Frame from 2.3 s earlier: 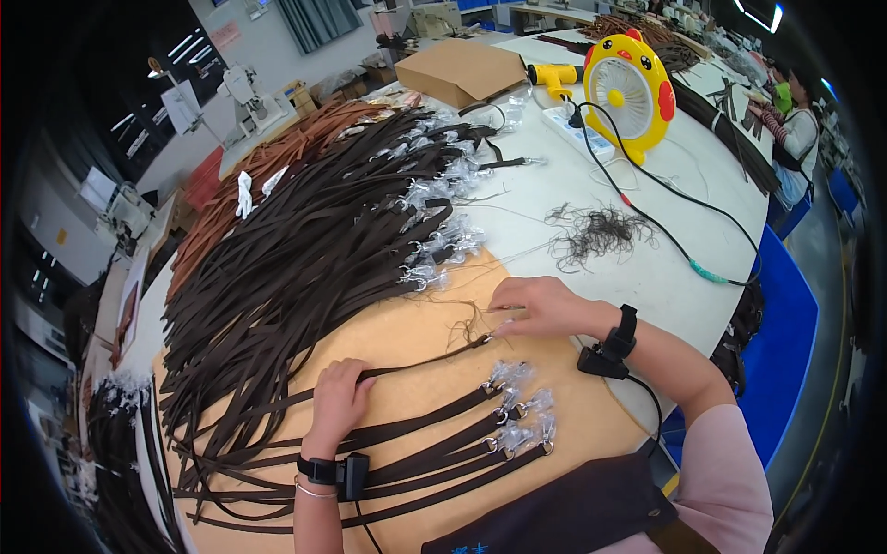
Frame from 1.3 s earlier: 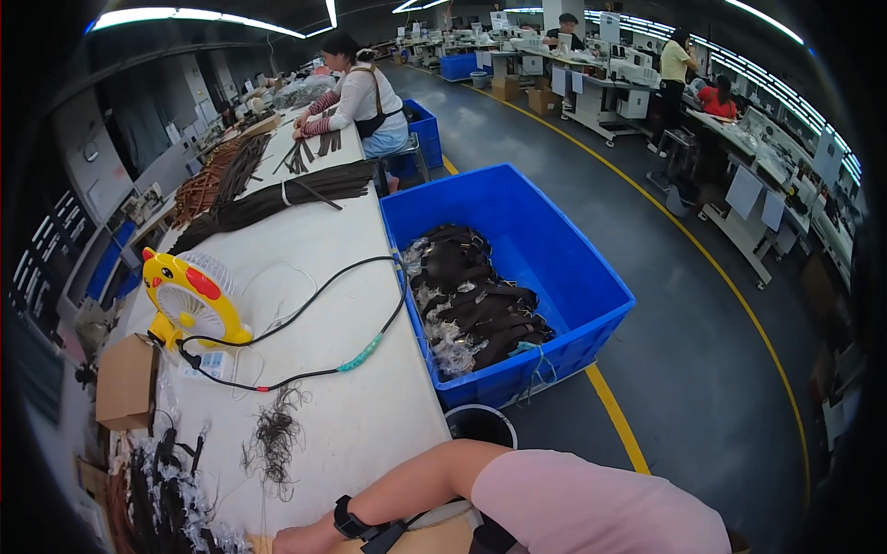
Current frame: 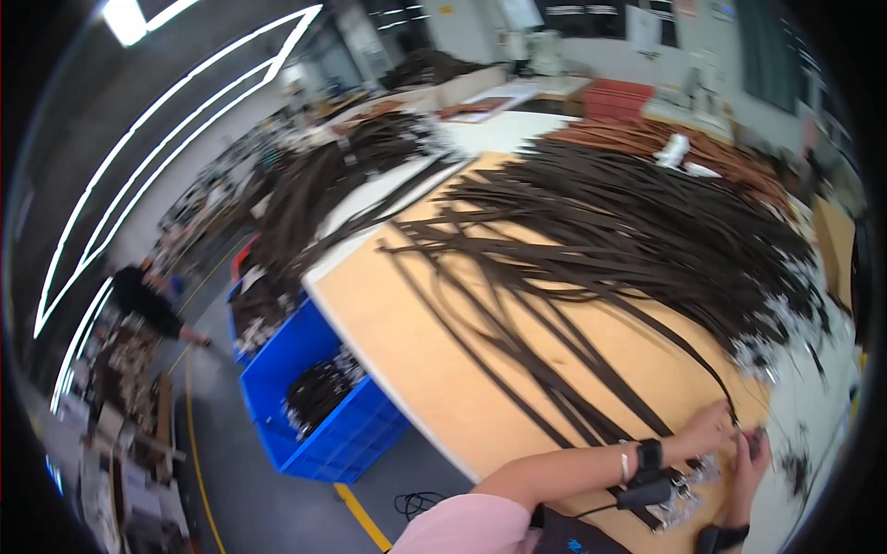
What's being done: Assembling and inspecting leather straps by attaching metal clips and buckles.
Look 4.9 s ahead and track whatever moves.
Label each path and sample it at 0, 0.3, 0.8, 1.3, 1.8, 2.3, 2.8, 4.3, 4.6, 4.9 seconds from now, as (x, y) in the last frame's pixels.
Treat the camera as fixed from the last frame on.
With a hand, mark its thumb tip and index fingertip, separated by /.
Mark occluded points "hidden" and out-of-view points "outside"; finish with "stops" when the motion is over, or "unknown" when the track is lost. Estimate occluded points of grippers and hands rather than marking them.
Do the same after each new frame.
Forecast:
metal thread snips: (754, 443) (747, 434) (739, 435) (735, 431) (722, 434) (718, 437) (718, 435) (752, 437) (736, 446) (725, 457)
dark leather strap with clip: (658, 328) (646, 333) (645, 348) (664, 355) (665, 355) (665, 355) (663, 355) (683, 333) (669, 347) (664, 354)
left hand: (735, 428)/(738, 409) (710, 424)/(705, 430) (679, 358)/(680, 350) (708, 431)/(714, 418) (714, 424)/(714, 421) (713, 424)/(713, 423) (711, 424)/(711, 421) (707, 386)/(717, 384) (692, 418)/(713, 408) (699, 442)/(715, 437)
right hand: (743, 437)/(745, 434) (734, 431)/(735, 430) (730, 438)/(728, 441) (735, 439)/(739, 430) (720, 448)/(726, 443) (716, 448)/(720, 441) (715, 446)/(719, 439) (742, 432)/(747, 424) (724, 453)/(731, 442) (714, 464)/(724, 453)

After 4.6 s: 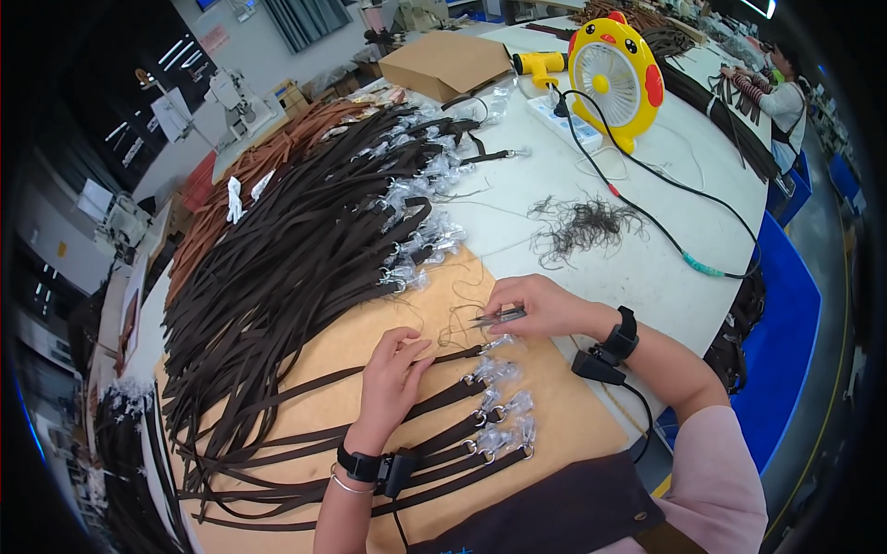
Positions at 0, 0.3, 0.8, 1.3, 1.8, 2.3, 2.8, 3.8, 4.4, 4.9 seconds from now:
metal thread snips: (499, 317) (505, 332) (479, 346) (478, 346) (477, 347) (476, 348) (501, 302) hidden hidden hidden
dark leather strap with clip: (333, 377) (338, 384) (336, 386) (443, 360) (347, 380) (338, 385) (336, 383) (297, 422) (296, 443) (300, 452)
left hand: (431, 365)/(432, 340) (466, 361)/(471, 341) (460, 354)/(460, 350) (448, 355)/(451, 347) (441, 352)/(451, 348) (457, 348)/(456, 346) (403, 340)/(411, 305) (361, 405)/(370, 380) (379, 382)/(380, 370) (382, 390)/(380, 377)
right hand: (495, 338)/(491, 322) (502, 350)/(500, 330) (491, 358)/(491, 343) (468, 357)/(474, 344) (473, 349)/(477, 341) (487, 357)/(484, 347) (491, 316)/(494, 309) (498, 343)/(477, 338) unknown

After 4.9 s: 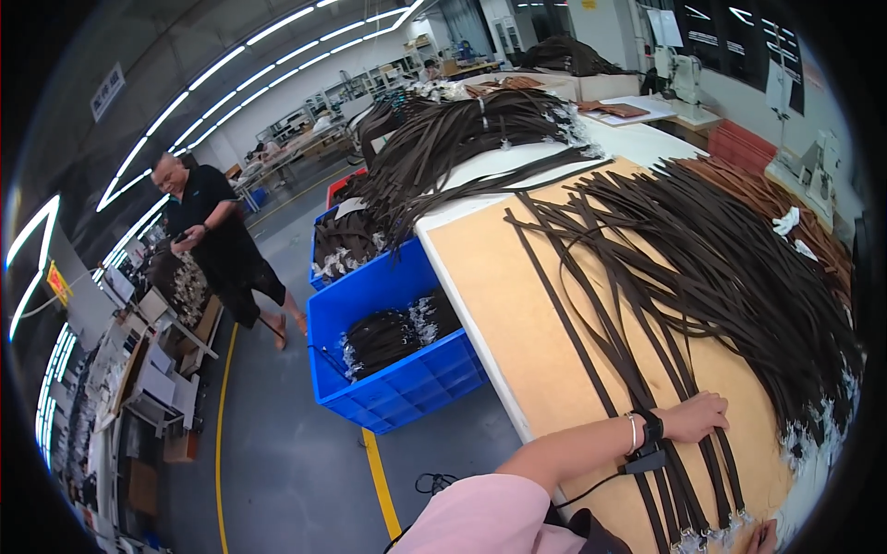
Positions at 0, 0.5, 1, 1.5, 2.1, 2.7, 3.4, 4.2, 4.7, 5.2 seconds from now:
metal thread snips: hidden (765, 541) (763, 519) (759, 496) (796, 476) (775, 469) (747, 459) (764, 500) (758, 499) hidden
dark leather strap with clip: (689, 374) (764, 425) (758, 431) (755, 418) (792, 427) stops
dark leather strap with clip: hidden hidden hidden hidden hidden (784, 378) (741, 366) (721, 405) (714, 402) (713, 393)
left hand: (709, 432)/(721, 429) (743, 486)/(759, 480) (732, 487)/(738, 479) (723, 481)/(731, 479) (768, 374)/(774, 376) (682, 269)/(667, 272) (694, 244)/(690, 225) (705, 446)/(713, 433) (744, 476)/(751, 463) (742, 467)/(742, 464)
right hand: (765, 516)/(766, 515) (761, 535)/(768, 529) unknown

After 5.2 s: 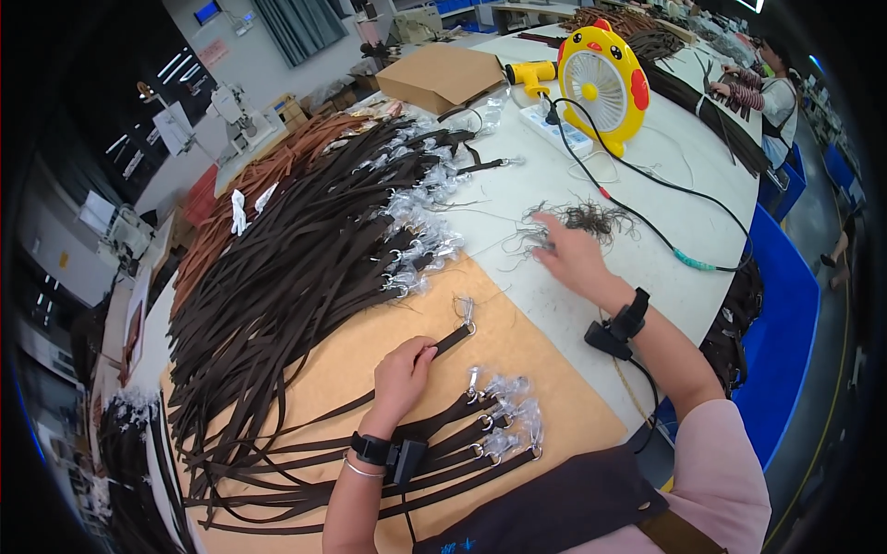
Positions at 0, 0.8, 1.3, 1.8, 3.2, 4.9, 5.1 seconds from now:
metal thread snips: (542, 245) hidden hidden hidden hidden (482, 288) (477, 331)
left hand: (434, 352)/(433, 347) (430, 351)/(427, 344) (432, 350)/(427, 344) (428, 351)/(425, 345) (426, 351)/(423, 345) (461, 334)/(458, 332) (457, 332)/(455, 334)
right hand: (534, 252)/(534, 231) (443, 328)/(456, 321) (442, 319)/(450, 313) (444, 314)/(452, 311) (469, 275)/(480, 274) (475, 302)/(472, 287) (488, 341)/(483, 326)

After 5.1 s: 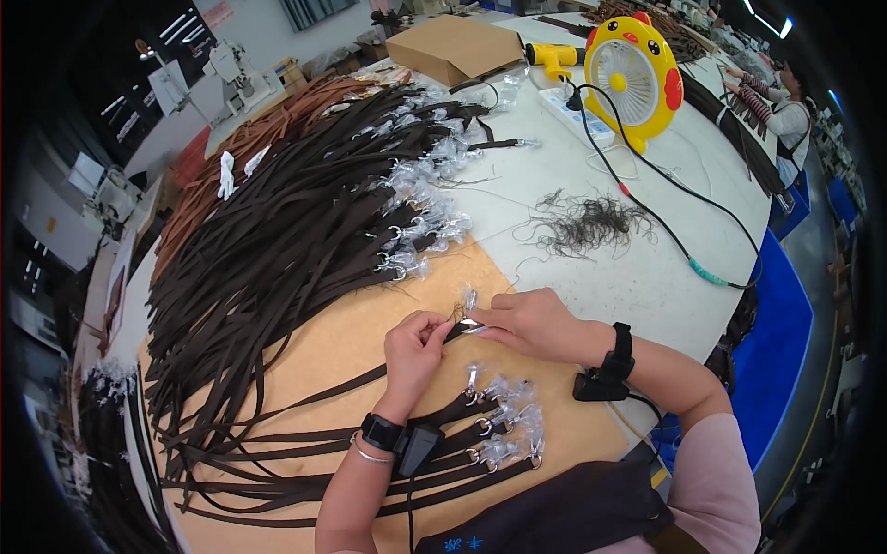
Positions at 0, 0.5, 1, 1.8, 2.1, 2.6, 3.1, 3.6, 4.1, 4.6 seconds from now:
metal thread snips: (473, 325) (465, 329) (463, 333) (455, 298) (469, 293) (512, 328) (474, 336) (499, 248) (468, 338) (466, 341)
dark leather strap with clip: (324, 395) (326, 391) (324, 395) (433, 327) (321, 393) (327, 393) (325, 403) stops
left hand: (449, 324)/(447, 326) (453, 325)/(447, 327) (450, 326)/(445, 329) (403, 301)/(404, 278) (436, 350)/(422, 335) (442, 364)/(437, 356) (460, 353)/(457, 337) (467, 346)/(457, 338) (453, 336)/(448, 337) (455, 335)/(450, 336)
right hand: (484, 338)/(479, 320) (486, 334)/(482, 326) (474, 340)/(465, 326) (457, 315)/(464, 293) (465, 302)/(470, 292) (503, 340)/(503, 320) (474, 346)/(476, 335) (497, 261)/(505, 246) (485, 348)/(488, 334) (480, 352)/(482, 339)

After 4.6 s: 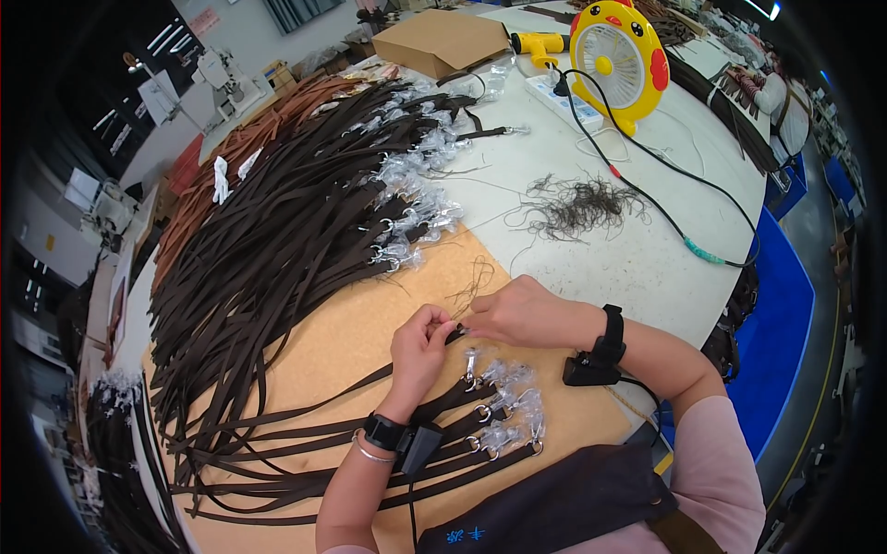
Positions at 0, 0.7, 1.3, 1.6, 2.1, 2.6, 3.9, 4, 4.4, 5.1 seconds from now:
metal thread snips: (462, 328) (463, 329) (506, 251) (501, 262) (492, 279) (453, 294) (475, 320) (491, 317) (491, 313) (451, 323)
dark leather strap with clip: (330, 397) (331, 399) (332, 402) (335, 394) (331, 444) stops
dark leather strap with clip: hidden hidden hidden hidden hidden (271, 362) (307, 419) (310, 414) (315, 411) (318, 409)
left hand: (452, 324)/(447, 325) (448, 321)/(445, 323) (427, 301)/(432, 283) (425, 334)/(419, 310) (455, 422)/(452, 409) (278, 367)/(259, 363) (204, 441)/(197, 428) (217, 411)/(209, 397) (420, 368)/(413, 349) (438, 357)/(432, 342)
right hand: (477, 339)/(477, 326) (473, 340)/(479, 325) (494, 260)/(495, 259) (482, 289)/(471, 282) (495, 287)/(492, 286) (454, 300)/(456, 298) (472, 337)/(460, 313) (486, 335)/(476, 309) (485, 329)/(483, 317) (455, 336)/(460, 329)

